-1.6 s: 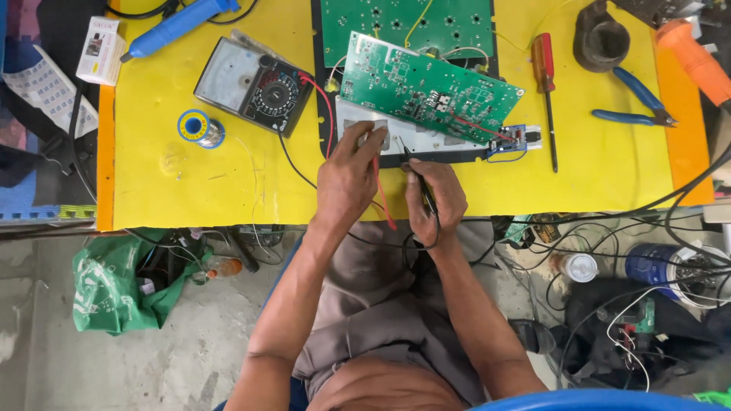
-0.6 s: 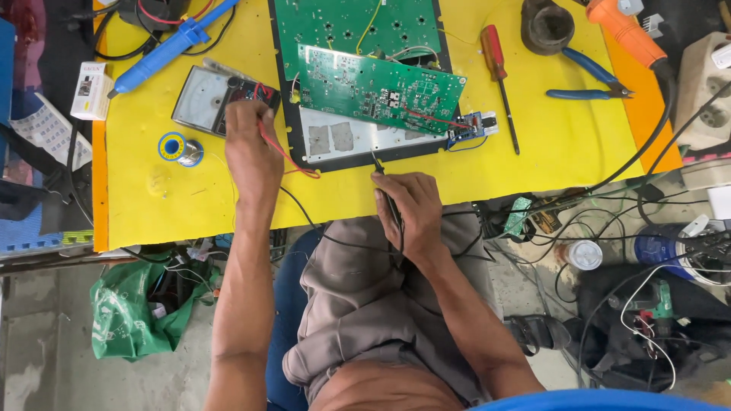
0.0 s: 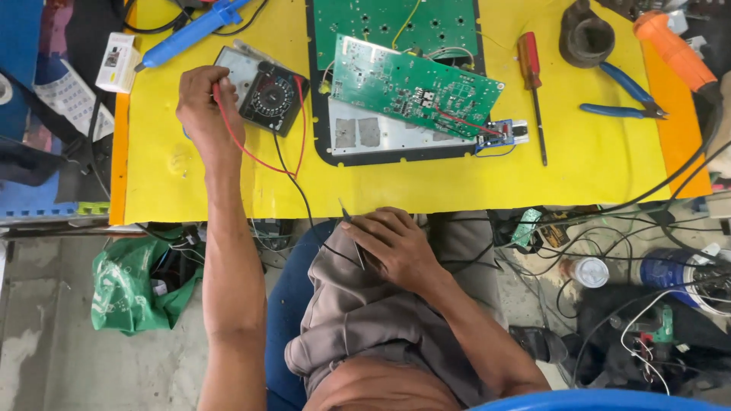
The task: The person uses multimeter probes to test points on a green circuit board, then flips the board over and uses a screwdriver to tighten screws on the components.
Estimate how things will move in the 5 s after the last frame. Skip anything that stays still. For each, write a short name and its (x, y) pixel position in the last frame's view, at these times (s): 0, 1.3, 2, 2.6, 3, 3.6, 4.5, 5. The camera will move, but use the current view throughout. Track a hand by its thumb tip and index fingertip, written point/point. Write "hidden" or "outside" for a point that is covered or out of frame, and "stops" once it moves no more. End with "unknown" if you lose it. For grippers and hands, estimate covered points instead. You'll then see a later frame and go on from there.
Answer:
narrow green circuit board with components: (416, 88) (421, 93) (416, 103) (414, 106) (417, 94) (403, 100) (409, 111) (408, 119)
small blue circuit module: (501, 134) (500, 139) (506, 144) (476, 157) (471, 154) (470, 156) (509, 81) (517, 98)
red multimeter probe: (217, 96) hidden hidden hidden hidden (274, 189) stops
black multimeter probe: (354, 234) (338, 254) stops
left hand: (217, 80)/(229, 75) (383, 91)/(396, 39) (377, 96)/(375, 64) (374, 95)/(369, 70) (368, 103)/(364, 92) (365, 112)/(372, 111) (372, 119)/(378, 122) (381, 154)/(370, 127)
right hand: (357, 240)/(345, 227) (497, 151)/(507, 121) (503, 143)/(510, 118) (472, 135)/(485, 147) (491, 96)/(479, 92) (474, 169)/(480, 147) (525, 92)/(524, 70) (477, 129)/(490, 107)

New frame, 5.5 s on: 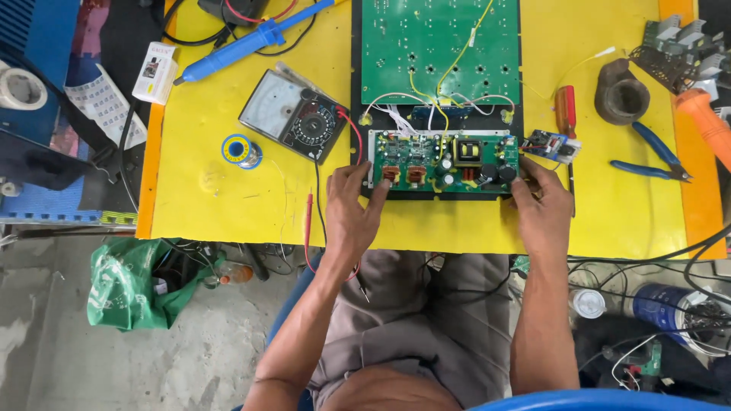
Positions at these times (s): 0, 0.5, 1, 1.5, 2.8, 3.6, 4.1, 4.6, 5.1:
narrow green circuit board with components: (445, 162) (438, 158) (437, 159) (434, 159) (414, 155) (411, 152) (412, 152) (419, 155) (432, 163)
small blue circuit module: (552, 146) (552, 146) (552, 146) (552, 146) (552, 146) (552, 146) (552, 146) (552, 146) (533, 154)
left hand: (384, 183)/(370, 165) (384, 181)/(367, 160) (382, 183)/(365, 163) (382, 183)/(366, 164) (371, 176)/(363, 161) (350, 152)/(352, 120) (352, 146)/(353, 117) (365, 144)/(361, 117) (368, 153)/(362, 129)
right hand: (518, 179)/(523, 161) (503, 171)/(512, 152) (503, 171)/(511, 153) (510, 177)/(510, 155) (391, 189)/(367, 125) (389, 196)/(364, 121) (392, 194)/(367, 123) (397, 199)/(364, 114) (528, 187)/(526, 178)

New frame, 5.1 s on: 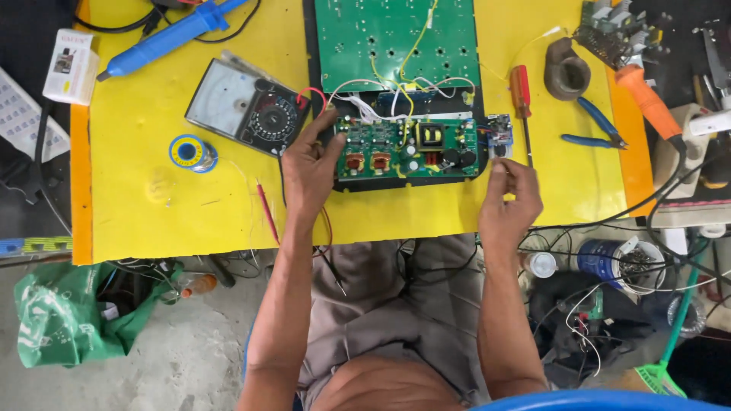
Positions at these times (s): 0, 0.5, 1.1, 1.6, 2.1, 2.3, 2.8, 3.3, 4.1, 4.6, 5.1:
narrow green circuit board with components: (407, 150) (413, 146) (413, 143) (419, 143) (414, 144) (419, 144) (421, 144) (416, 146) (417, 147) (414, 145) (410, 144)
small blue circuit module: (499, 135) (502, 123) (502, 123) (502, 123) (502, 123) (507, 117) (506, 136) (505, 154) stops
red-handled screwdriver: (524, 116) (524, 116) (524, 116) (524, 116) (524, 116) (524, 116) (524, 116) (529, 120) (585, 111) (430, 85) (382, 87)
left hand: (340, 145)/(332, 120) (343, 140)/(340, 115) (346, 142)/(344, 118) (359, 136)/(351, 108) (445, 176)/(483, 103) (443, 176)/(478, 112) (445, 176)/(476, 111) (449, 182)/(461, 120) (452, 182)/(465, 115) (363, 172)/(327, 122) (357, 186)/(320, 116)
right hand: (500, 167)/(498, 159) (486, 161)/(487, 146) (490, 153)/(484, 140) (491, 154)/(485, 145) (493, 154)/(486, 141) (511, 138)/(510, 117) (490, 132)/(496, 134) (528, 136)/(536, 137) (583, 139)/(575, 124) (410, 100)/(410, 88) (364, 104)/(372, 96)

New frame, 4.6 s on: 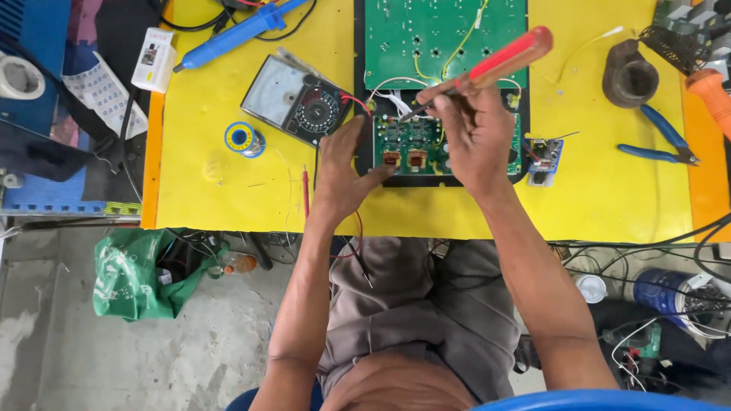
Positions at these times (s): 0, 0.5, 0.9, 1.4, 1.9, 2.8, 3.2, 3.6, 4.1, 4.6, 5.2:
narrow green circuit board with components: (447, 145) (441, 143) (443, 143) (442, 144) (436, 142) (429, 144) (434, 145) (436, 144) (436, 145) (442, 146) (443, 144)
red-handled screwdriver: (463, 85) (410, 85) (403, 75) (372, 105) (372, 95) (365, 91) (393, 71) (394, 77) (381, 82) (387, 82) (382, 87)
left hand: (393, 168)/(362, 118) (386, 182)/(355, 112) (386, 182)/(369, 127) (388, 177)/(374, 151) (387, 171)/(375, 158) (395, 179)/(360, 131) (388, 181)/(365, 101) (387, 178)/(369, 104) (389, 178)/(367, 106) (391, 176)/(368, 109) (395, 179)/(370, 111)
right hand: (440, 98)/(442, 87) (395, 101)/(404, 94) (404, 96)/(401, 92) (385, 115)/(385, 105) (383, 107)/(391, 107) (377, 102)/(376, 97) (387, 80)/(393, 71) (384, 89)/(390, 81) (367, 99)/(366, 83) (360, 104)/(378, 90) (364, 102)/(381, 93)

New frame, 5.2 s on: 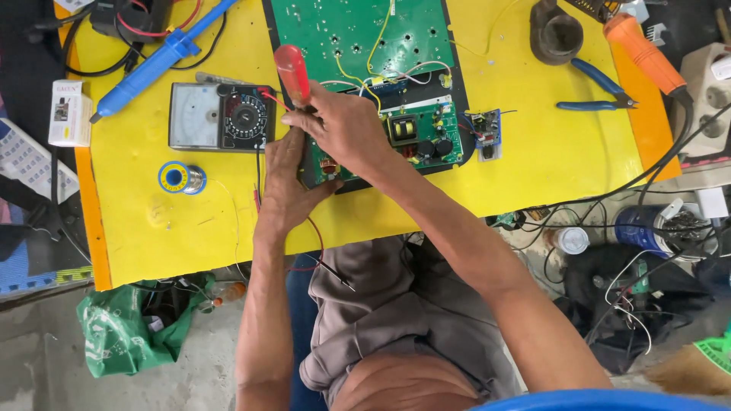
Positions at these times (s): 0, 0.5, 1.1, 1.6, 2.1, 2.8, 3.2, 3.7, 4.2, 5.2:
red-handled screwdriver: (300, 99) (295, 95) (293, 104) (295, 105) (503, 90) (490, 119) (484, 120) (376, 97) (317, 90) (299, 105)
left hand: (346, 185)/(303, 122) (345, 186)/(303, 122) (343, 187)/(304, 123) (344, 184)/(304, 122) (347, 188)/(310, 119) (349, 185)/(312, 122) (349, 187)/(310, 120) (353, 188)/(288, 114) (352, 184)/(290, 116) (350, 182)/(293, 118)
right hand: (287, 118)/(302, 105) (288, 112)/(301, 95) (281, 122)/(298, 108) (291, 121)/(291, 101) (481, 124)/(469, 118) (479, 151)/(469, 140) (478, 152)/(468, 144) (353, 122)/(351, 113) (310, 109)/(308, 98) (291, 121)/(300, 106)

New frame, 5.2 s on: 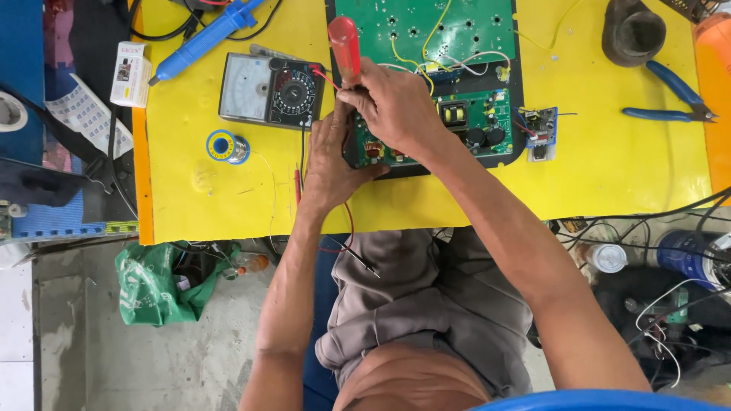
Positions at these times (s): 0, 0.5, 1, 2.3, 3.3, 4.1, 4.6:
red-handled screwdriver: (349, 80) (346, 86) (544, 119) (518, 135) (524, 137) (598, 117) (595, 119)
left hand: (389, 165)/(341, 94) (389, 166)/(345, 95) (398, 169)/(346, 101) (459, 147)/(453, 121) (503, 149)/(483, 109) (494, 159)/(514, 117) (488, 161)/(511, 85)
right hand: (340, 96)/(351, 81) (340, 99)/(341, 80) (515, 138)/(503, 125) (510, 150)/(507, 150) (520, 151)/(516, 145) (598, 135)/(595, 125) (596, 137)/(595, 129)

